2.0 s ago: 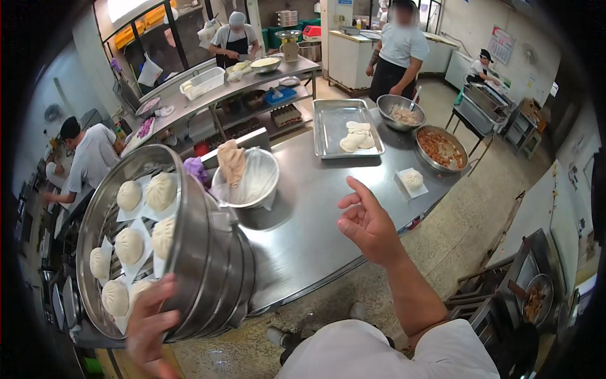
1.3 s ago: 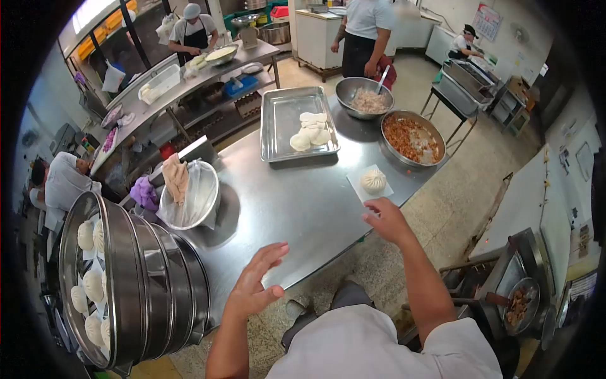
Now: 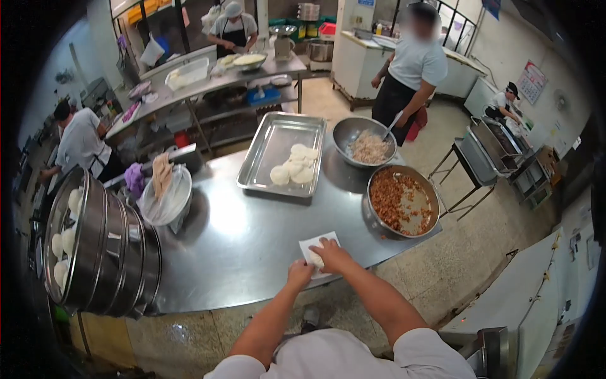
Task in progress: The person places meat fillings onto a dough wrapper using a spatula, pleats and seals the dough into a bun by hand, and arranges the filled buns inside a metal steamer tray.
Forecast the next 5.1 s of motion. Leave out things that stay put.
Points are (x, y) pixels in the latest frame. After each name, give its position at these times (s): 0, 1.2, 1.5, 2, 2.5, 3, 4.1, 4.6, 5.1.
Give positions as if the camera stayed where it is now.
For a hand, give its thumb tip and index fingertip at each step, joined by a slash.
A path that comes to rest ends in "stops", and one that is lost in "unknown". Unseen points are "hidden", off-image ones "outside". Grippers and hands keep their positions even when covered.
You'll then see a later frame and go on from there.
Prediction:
pleated white bun on paper square: (318, 256) (185, 291) (141, 290) (47, 236) (48, 209) (70, 217) stops
left hand: (312, 265)/(310, 265) (159, 293)/(187, 277) (119, 300)/(152, 280) (31, 250)/(48, 226) (31, 207)/(48, 199) (51, 202)/(61, 198) (56, 207)/(66, 203) (50, 223)/(55, 209) (61, 287)/(66, 268)
right hand: (322, 272)/(311, 245) (180, 305)/(187, 270) (134, 311)/(126, 269) (52, 253)/(44, 220) (52, 219)/(49, 199) (67, 224)/(65, 205) (80, 215)/(79, 194) (69, 235)/(71, 214) (85, 269)/(84, 244)

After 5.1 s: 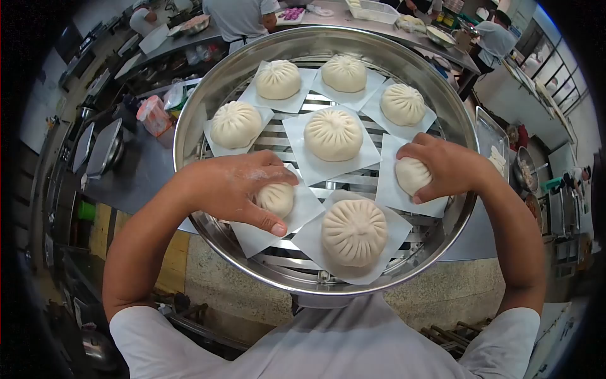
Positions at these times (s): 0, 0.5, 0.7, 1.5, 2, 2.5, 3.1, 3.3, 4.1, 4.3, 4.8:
pleated white bun on paper square: (271, 198) (253, 199) (248, 201) (247, 206) (250, 206) (267, 199) (273, 200) (273, 199) (272, 199) (272, 198) (260, 201)
left hand: (281, 233)/(288, 182) (268, 145)/(278, 155) (252, 118)/(271, 135) (241, 110)/(268, 124) (253, 123)/(270, 142) (281, 211)/(288, 188) (286, 233)/(289, 190) (288, 233)/(290, 188) (286, 231)/(290, 186) (282, 232)/(289, 184) (347, 288)/(380, 226)
right hand: (422, 204)/(406, 157) (340, 234)/(306, 183) (276, 228)/(246, 176) (267, 238)/(226, 192) (265, 221)/(237, 190) (359, 263)/(326, 219) (416, 208)/(405, 164) (412, 205)/(404, 164) (393, 125)/(385, 89) (399, 127)/(389, 96) (410, 211)/(393, 165)

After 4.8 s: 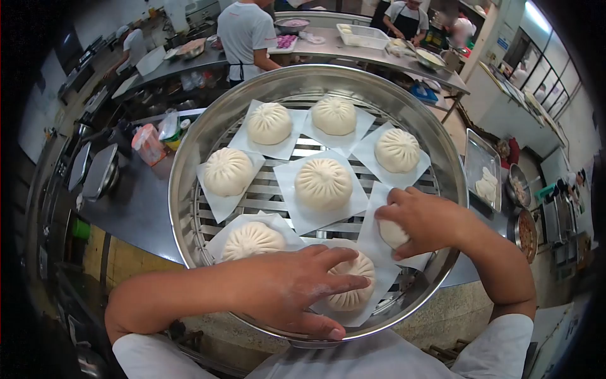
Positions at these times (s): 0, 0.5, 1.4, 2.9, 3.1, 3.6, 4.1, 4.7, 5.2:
round metal pan of red meat filling: (526, 237) (526, 237) (526, 237) (526, 237) (526, 237) (526, 237) (526, 236) (533, 237) (552, 243)
left hand: (336, 335)/(367, 279) (246, 156)/(247, 142) (248, 170)/(249, 158) (534, 301)/(533, 285) (545, 277)/(539, 274) (542, 254)/(536, 259) (525, 255)/(514, 259) (529, 253)/(527, 254) (548, 267)/(544, 263)
right hand: (397, 256)/(382, 212) (326, 136)/(318, 100) (264, 149)/(253, 117) (535, 296)/(535, 296) (546, 280)/(547, 279) (559, 268)/(559, 267) (565, 262)/(566, 261) (565, 259)/(565, 258) (574, 266)/(575, 266)

